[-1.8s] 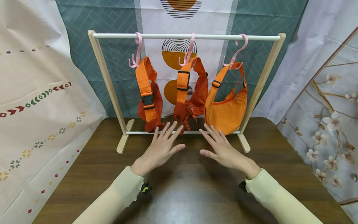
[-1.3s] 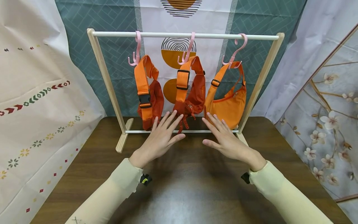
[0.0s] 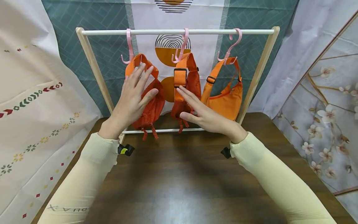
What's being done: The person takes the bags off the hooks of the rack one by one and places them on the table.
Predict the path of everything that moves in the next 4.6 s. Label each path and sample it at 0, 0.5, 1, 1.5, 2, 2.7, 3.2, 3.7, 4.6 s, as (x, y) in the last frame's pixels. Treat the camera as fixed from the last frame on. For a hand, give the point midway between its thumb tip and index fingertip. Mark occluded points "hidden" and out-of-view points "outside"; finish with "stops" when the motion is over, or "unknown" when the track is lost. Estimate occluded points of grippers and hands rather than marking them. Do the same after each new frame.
left hand: (153, 78) (142, 55) (134, 37) unknown
right hand: (177, 100) (165, 93) (159, 87) (154, 81) (146, 72) (142, 59) (143, 60) (147, 62) (137, 46)

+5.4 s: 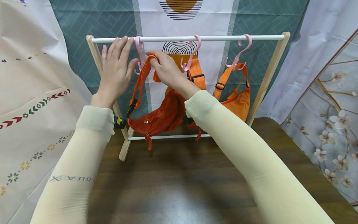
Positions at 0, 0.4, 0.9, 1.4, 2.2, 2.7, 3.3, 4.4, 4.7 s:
dark orange waist bag: (161, 118) (162, 119) (162, 121) (130, 127) (130, 123) (133, 131) (134, 134) (125, 148) (124, 153)
left hand: (134, 50) (134, 101) (130, 119) (98, 89) (111, 75) (115, 84) (109, 96) (88, 119) (88, 126)
right hand: (146, 54) (148, 53) (153, 58) (159, 94) (165, 124) (163, 136) (165, 140) (155, 145) (154, 148)

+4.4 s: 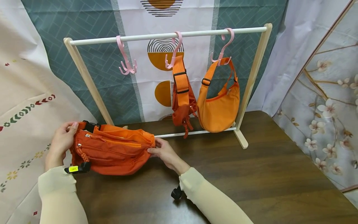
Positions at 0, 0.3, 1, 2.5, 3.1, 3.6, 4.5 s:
dark orange waist bag: (113, 151) (113, 155) (112, 160) (109, 160) stops
right hand: (145, 145) (144, 148) (146, 149) (154, 132) (180, 115) (194, 108) (201, 72)

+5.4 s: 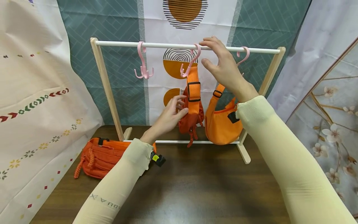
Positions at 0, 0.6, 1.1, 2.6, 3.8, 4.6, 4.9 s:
dark orange waist bag: (191, 110) (192, 110) (192, 113) (190, 118) (178, 134) (178, 138) (174, 140)
left hand: (186, 102) (188, 99) (183, 93) (185, 80) (172, 99) (170, 100) (166, 100)
right hand: (199, 51) (190, 50) (189, 51) (188, 52) (202, 60) (200, 119) (197, 126)

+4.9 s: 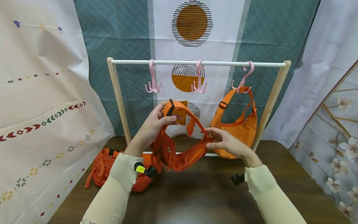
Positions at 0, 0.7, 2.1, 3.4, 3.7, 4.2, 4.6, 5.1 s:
dark orange waist bag: (181, 150) (195, 141) (207, 154) (204, 170) stops
left hand: (173, 111) (168, 137) (168, 138) (174, 155) (173, 154) (177, 155) (178, 159) (181, 152)
right hand: (204, 137) (216, 105) (246, 137) (236, 161) (235, 163) (233, 168) (231, 170) (234, 163)

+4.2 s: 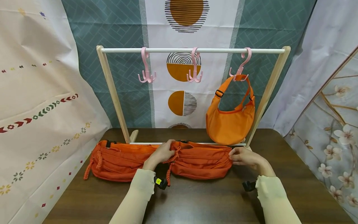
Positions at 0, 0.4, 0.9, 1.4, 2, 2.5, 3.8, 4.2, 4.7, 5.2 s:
left hand: (173, 146) (175, 150) (178, 144) (182, 136) (181, 130) (182, 124) (208, 98) (218, 92) (223, 90) (224, 89)
right hand: (229, 158) (227, 160) (230, 153) (235, 137) (244, 127) (249, 116) (254, 54) (247, 47) (241, 51) (241, 54)

